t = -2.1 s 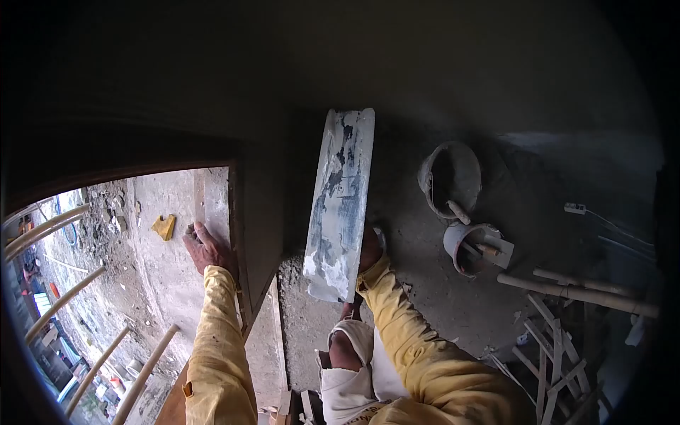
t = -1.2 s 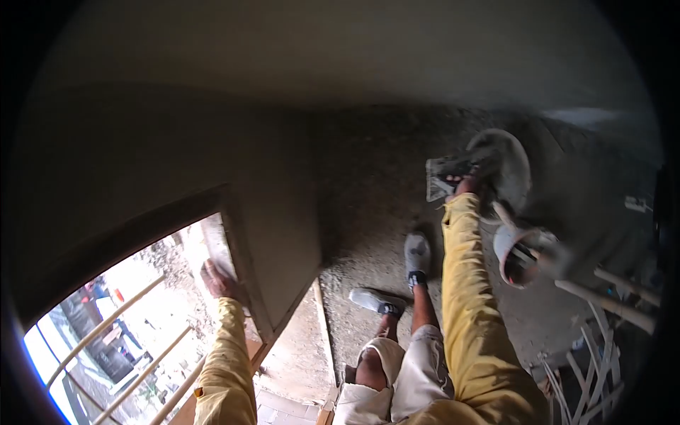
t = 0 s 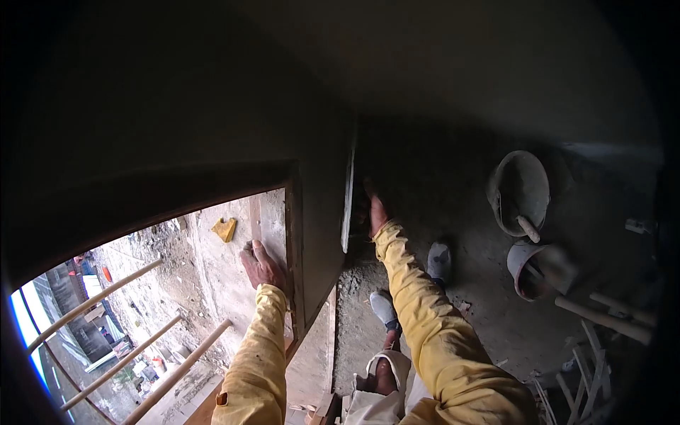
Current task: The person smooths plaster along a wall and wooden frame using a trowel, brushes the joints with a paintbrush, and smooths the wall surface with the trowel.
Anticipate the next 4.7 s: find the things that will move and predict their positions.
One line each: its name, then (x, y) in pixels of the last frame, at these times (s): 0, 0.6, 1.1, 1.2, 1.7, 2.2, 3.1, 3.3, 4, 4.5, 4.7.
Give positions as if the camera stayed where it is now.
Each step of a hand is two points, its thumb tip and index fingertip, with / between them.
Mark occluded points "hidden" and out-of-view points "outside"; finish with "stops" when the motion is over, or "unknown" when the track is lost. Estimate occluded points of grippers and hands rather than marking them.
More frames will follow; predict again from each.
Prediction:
rectangular steel plastering trowel: (351, 191) (333, 154) (329, 144) (329, 150) (303, 146) (260, 150) (235, 174) (292, 203) (244, 158) (86, 230) (159, 219)
left hand: (255, 243)/(255, 243) (255, 242)/(251, 242) (256, 241)/(249, 245) (257, 241)/(248, 244) (254, 242)/(247, 245) (254, 242)/(247, 245) (260, 242)/(251, 243) (256, 241)/(249, 244) (253, 244)/(246, 247) (255, 245)/(267, 251) (261, 244)/(256, 247)
right hand: (367, 181)/(356, 193) (348, 151)/(341, 158) (344, 146)/(337, 153) (342, 146)/(334, 152) (319, 141)/(320, 162) (283, 151)/(282, 162) (256, 198)/(264, 192) (313, 199)/(306, 217) (269, 132)/(270, 164) (139, 231)/(132, 220) (219, 289)/(198, 277)

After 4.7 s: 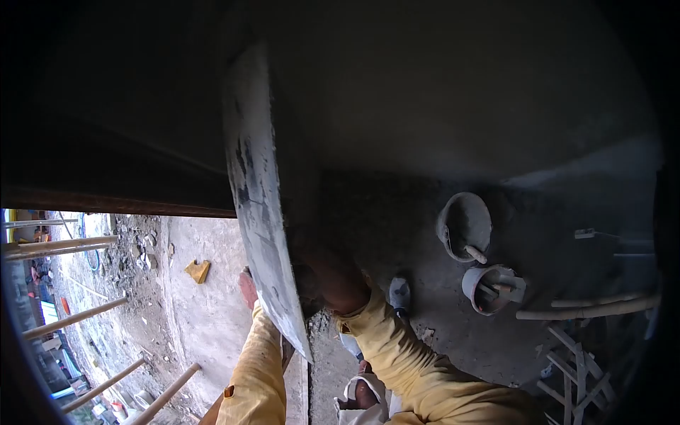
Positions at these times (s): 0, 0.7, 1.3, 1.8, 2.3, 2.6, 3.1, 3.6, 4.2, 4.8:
rectangular steel plastering trowel: (258, 202) (382, 259) (322, 245) (353, 259) (356, 255) (349, 253) (299, 230) (228, 203) (241, 236) (228, 161)
right hand: (295, 243)/(275, 241) (394, 270)/(388, 275) (340, 267)/(333, 264) (366, 270)/(361, 277) (375, 269)/(359, 269) (367, 267)/(349, 266) (321, 246)/(319, 235) (276, 213)/(276, 199) (287, 247)/(287, 228) (266, 178)/(272, 163)

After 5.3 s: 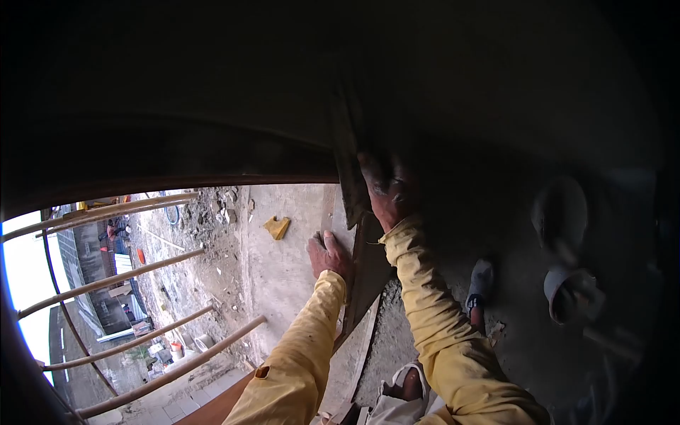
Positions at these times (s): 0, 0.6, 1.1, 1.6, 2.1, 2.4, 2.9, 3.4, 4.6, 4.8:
rectangular steel plastering trowel: (346, 149) (321, 160) (359, 170) (338, 183) (356, 191) (287, 206) (326, 176) (276, 175) (352, 181) (344, 167)
right hand: (365, 159)/(382, 147) (341, 178)/(347, 167) (367, 180)/(392, 173) (358, 206)/(362, 176) (376, 190)/(377, 187) (327, 184)/(341, 161) (344, 185)/(349, 177) (299, 187)/(321, 170) (371, 204)/(373, 178) (359, 184)/(366, 167)

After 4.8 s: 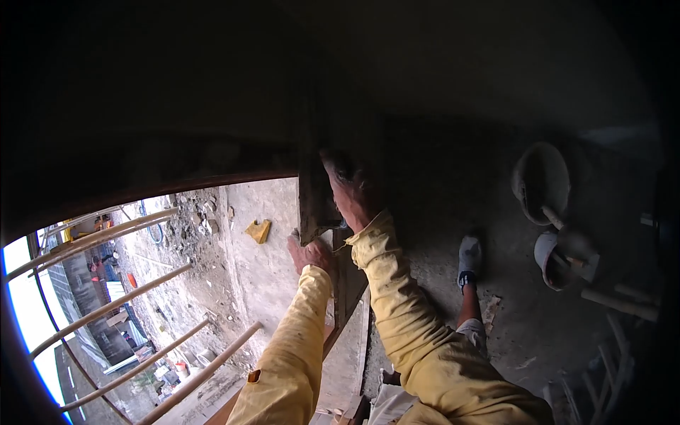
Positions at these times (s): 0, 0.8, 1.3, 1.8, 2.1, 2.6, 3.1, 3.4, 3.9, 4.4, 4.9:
rectangular steel plastering trowel: (310, 159) (318, 151) (87, 259) (319, 157) (279, 173) (270, 152) (337, 149) (349, 156) (340, 170) (352, 165) (332, 157)
left hand: (330, 248)/(317, 248) (305, 228)/(299, 232) (309, 233)/(301, 238) (310, 232)/(300, 231) (313, 234)/(304, 233) (309, 232)/(303, 231) (306, 228)/(303, 230) stops
right hand: (328, 174)/(332, 156) (337, 134)/(328, 145) (157, 243)/(93, 213) (332, 164)/(337, 160) (295, 168)/(300, 155) (291, 153)/(298, 122) (342, 145)/(355, 146) (355, 163)/(358, 149) (357, 176)/(359, 173) (370, 163)/(366, 174) (352, 147)/(348, 156)

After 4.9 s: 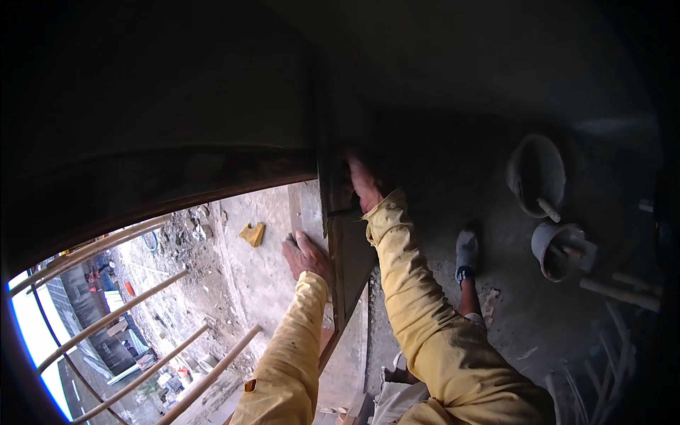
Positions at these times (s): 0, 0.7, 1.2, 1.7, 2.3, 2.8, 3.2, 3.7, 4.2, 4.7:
rectangular steel plastering trowel: (324, 159) (63, 359) (379, 174) (360, 147) (351, 140) (339, 136) (318, 129) (249, 115) (305, 141) (346, 144)
right hand: (344, 149)/(340, 158) (109, 346)/(92, 241) (389, 162)/(381, 173) (375, 146)/(369, 151) (363, 134)/(362, 147) (353, 127)/(351, 140) (337, 120)/(334, 131) (275, 95)/(268, 104) (335, 174)/(328, 189) (362, 133)/(362, 151)

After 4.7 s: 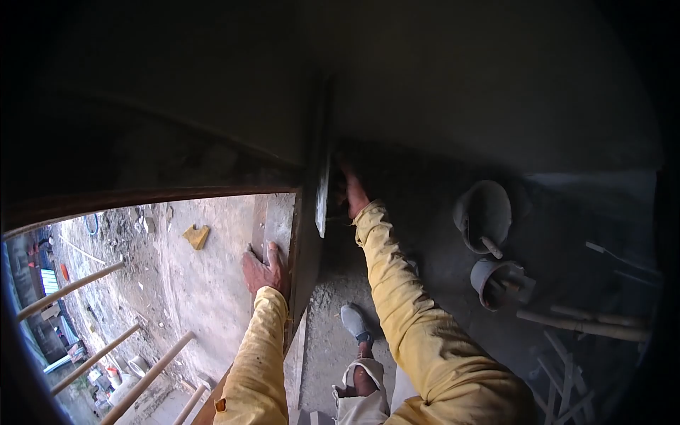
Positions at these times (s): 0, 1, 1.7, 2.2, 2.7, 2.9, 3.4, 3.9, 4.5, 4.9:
rectangular steel plastering trowel: (324, 165) (328, 180) (319, 159) (312, 151) (311, 149) (338, 170) (320, 160) (314, 153) (295, 124) (226, 71)
right hand: (343, 157)/(337, 174) (351, 166)/(345, 191) (336, 152)/(328, 160) (335, 140)/(325, 154) (339, 153)/(321, 163) (357, 168)/(350, 185) (336, 157)/(331, 170) (337, 145)/(329, 163) (321, 109)/(310, 136) (283, 19)/(268, 89)

